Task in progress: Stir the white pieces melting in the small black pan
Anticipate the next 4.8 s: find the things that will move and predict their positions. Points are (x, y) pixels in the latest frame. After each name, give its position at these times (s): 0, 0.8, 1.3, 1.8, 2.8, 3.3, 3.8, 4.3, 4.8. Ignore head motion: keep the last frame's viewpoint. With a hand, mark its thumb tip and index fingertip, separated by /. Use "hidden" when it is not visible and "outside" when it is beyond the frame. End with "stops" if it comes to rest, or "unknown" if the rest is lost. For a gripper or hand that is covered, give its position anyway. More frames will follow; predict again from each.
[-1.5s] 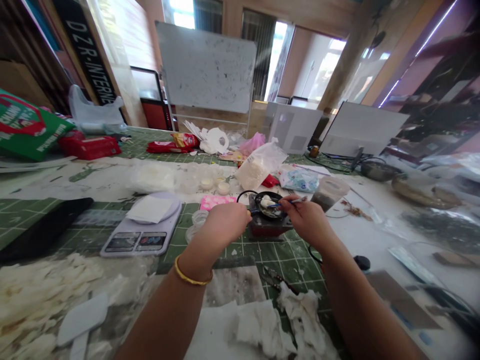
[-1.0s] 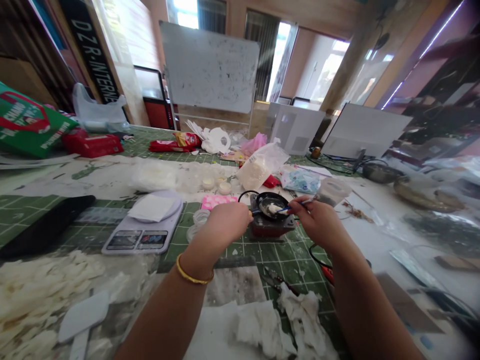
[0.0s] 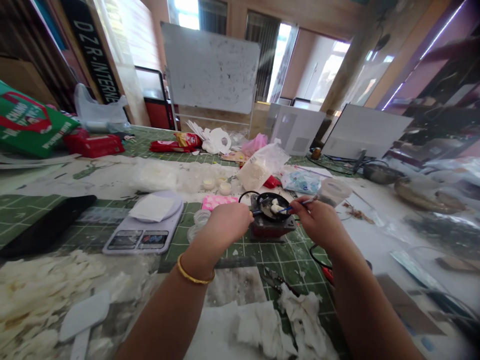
clump of white wax pieces: (276, 207) (272, 210) (270, 205) (267, 208) (274, 208) (275, 209) (271, 212) (267, 207) (266, 201)
right hand: (290, 204)/(286, 210) (290, 204)/(286, 212) (295, 197)/(290, 199) (292, 199)/(288, 203) (292, 202)/(288, 201) (296, 201)/(293, 203) (294, 200)/(290, 205) (294, 200)/(291, 201) (287, 203)/(283, 204)

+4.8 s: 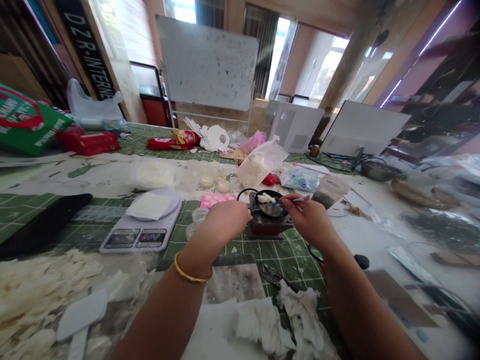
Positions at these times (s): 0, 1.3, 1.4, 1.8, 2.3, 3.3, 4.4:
thin blue stirring tool: (285, 201) (283, 211) (284, 211) (285, 211) (282, 209) (296, 207) (287, 208)
clump of white wax pieces: (265, 199) (266, 206) (267, 206) (269, 208) (267, 206) (275, 208) (270, 208)
right hand: (286, 201)/(282, 201) (285, 214)/(277, 205) (285, 215)/(277, 206) (285, 215)/(277, 209) (286, 210)/(280, 206) (300, 205)/(296, 207) (292, 208)/(287, 209)

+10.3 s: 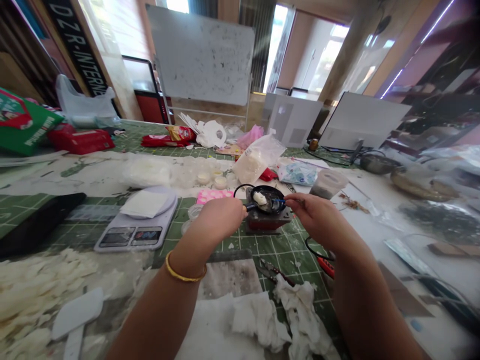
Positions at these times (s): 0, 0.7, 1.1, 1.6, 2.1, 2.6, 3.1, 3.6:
thin blue stirring tool: (286, 201) (282, 199) (280, 199) (278, 199) (279, 202) (275, 202) (278, 204) (279, 201)

